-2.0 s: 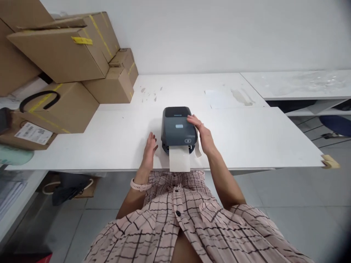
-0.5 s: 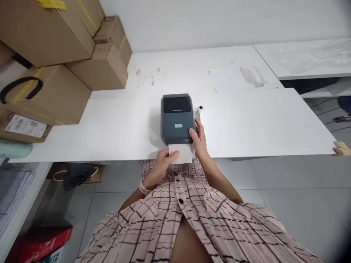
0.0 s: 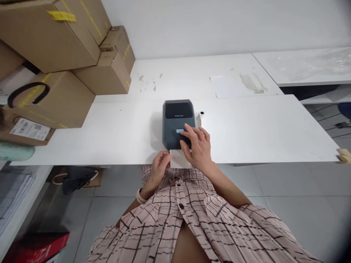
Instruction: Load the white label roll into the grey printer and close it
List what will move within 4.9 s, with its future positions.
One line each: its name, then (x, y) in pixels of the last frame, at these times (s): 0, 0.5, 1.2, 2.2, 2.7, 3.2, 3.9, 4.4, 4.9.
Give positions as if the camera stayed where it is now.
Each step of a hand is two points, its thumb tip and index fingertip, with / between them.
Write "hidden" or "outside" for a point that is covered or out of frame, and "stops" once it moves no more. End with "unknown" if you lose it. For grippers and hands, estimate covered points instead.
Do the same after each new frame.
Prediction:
grey label printer: (179, 125) (179, 126) (181, 123) (179, 106) stops
large white label roll: hidden hidden hidden (176, 119) (180, 119) (232, 118) (218, 117) stops
small white paper roll with black core: (202, 115) (202, 115) (202, 115) (202, 115) (202, 115) (202, 115) (202, 115) (202, 114) (188, 119)
left hand: (170, 154)/(171, 158) (170, 142)/(161, 130) (154, 133)/(159, 121) (167, 126)/(167, 122) (167, 126)/(168, 125) stops
right hand: (183, 140)/(184, 123) (184, 144)/(190, 126) (203, 131)/(204, 115) (176, 124)/(169, 101) (182, 129)/(171, 102) (227, 126)/(231, 102) (208, 124)/(207, 115) (198, 118)/(203, 108) unknown

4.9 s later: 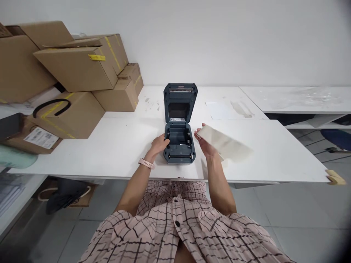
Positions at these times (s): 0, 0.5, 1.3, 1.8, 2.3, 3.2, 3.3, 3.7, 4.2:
grey label printer: (179, 124) (179, 124) (179, 124) (179, 124) (179, 124) (179, 140) stops
small white paper roll with black core: (187, 135) (175, 138) stops
left hand: (167, 140)/(169, 139) (167, 140)/(170, 139) (171, 138)/(171, 135) (172, 138)/(170, 135) (175, 142)/(170, 134) (174, 145)/(167, 135) (176, 147)/(171, 138) (173, 154)/(165, 146) (181, 165)/(179, 174)

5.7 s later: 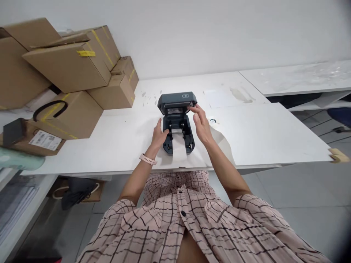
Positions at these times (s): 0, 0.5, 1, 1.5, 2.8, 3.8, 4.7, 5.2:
grey label printer: (178, 123) (177, 114) stops
large white label roll: (213, 123) (213, 123) (213, 123) hidden (213, 124) (175, 129) stops
small white paper roll with black core: (177, 131) (177, 131) (176, 132) (181, 131) (196, 120) stops
left hand: (169, 128)/(160, 118) (171, 132)/(164, 122) (167, 132)/(168, 127) (165, 132)/(166, 125) stops
right hand: (194, 115)/(188, 108) (184, 94)/(183, 91) (178, 130)/(175, 133) (186, 134)/(174, 129) (213, 133)/(207, 121) (176, 136)/(172, 125) (172, 155)/(171, 145) (173, 156)/(170, 146)

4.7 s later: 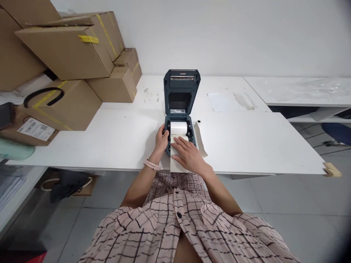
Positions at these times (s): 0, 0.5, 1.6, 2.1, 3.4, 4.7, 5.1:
grey label printer: (180, 115) (180, 115) (180, 131) (180, 131) (180, 132) (182, 130) (181, 117)
left hand: (167, 130)/(166, 123) (169, 131)/(166, 125) (169, 137)/(160, 129) (171, 141)/(167, 133) (163, 153)/(165, 158) (158, 136)/(161, 124) (169, 107)/(164, 94)
right hand: (172, 156)/(171, 145) (173, 158)/(171, 146) (191, 135)/(199, 122) (189, 140)/(195, 129) (181, 145)/(179, 129) (204, 134)/(199, 122) (201, 95)/(201, 83)

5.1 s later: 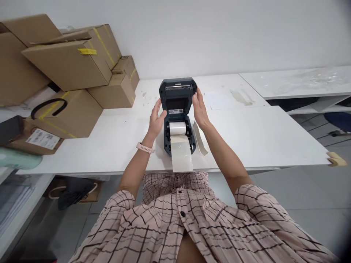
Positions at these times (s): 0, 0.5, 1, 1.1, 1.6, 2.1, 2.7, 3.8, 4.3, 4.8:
large white label roll: (178, 129) (178, 129) (175, 128) (180, 125) (222, 124) (214, 123) stops
small white paper roll with black core: (197, 121) (197, 121) (197, 121) (197, 121) (197, 121) (197, 121) (196, 118) (177, 131) stops
left hand: (166, 109)/(161, 97) (168, 133)/(167, 124) (166, 134)/(168, 127) (167, 133)/(168, 126) (167, 133)/(168, 125) (167, 133)/(168, 126) (167, 134)/(169, 126) (169, 133)/(168, 125) (171, 132)/(169, 125) (173, 130)/(169, 125)
right hand: (195, 94)/(196, 83) (180, 110)/(181, 96) (177, 136)/(165, 116) (184, 136)/(171, 111) (221, 128)/(221, 109) (207, 120)/(201, 111) (192, 126)/(195, 122) (191, 153)/(177, 146) (183, 153)/(176, 150) (184, 154)/(178, 153)

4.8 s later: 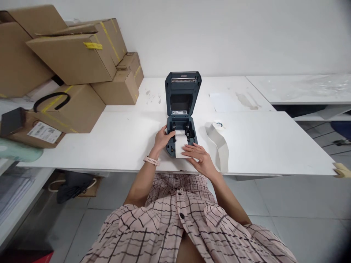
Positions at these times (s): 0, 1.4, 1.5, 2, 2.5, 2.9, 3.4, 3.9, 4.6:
grey label printer: (182, 115) (182, 132) (182, 133) (182, 133) (182, 134) (183, 133) (183, 131) (183, 118) (182, 115)
left hand: (175, 131)/(171, 125) (155, 129)/(153, 123) (165, 131)/(159, 124) (178, 143)/(172, 135) (185, 160)/(183, 164) (178, 161)/(177, 170) (166, 142)/(165, 131) (173, 107)/(161, 89) (174, 134)/(166, 118)
right hand: (186, 157)/(180, 154) (195, 119)/(189, 114) (191, 133)/(193, 122) (190, 140)/(198, 127) (191, 139)/(197, 128) (187, 145)/(187, 129) (200, 142)/(201, 128) (205, 108)/(205, 97) (181, 133)/(178, 133)

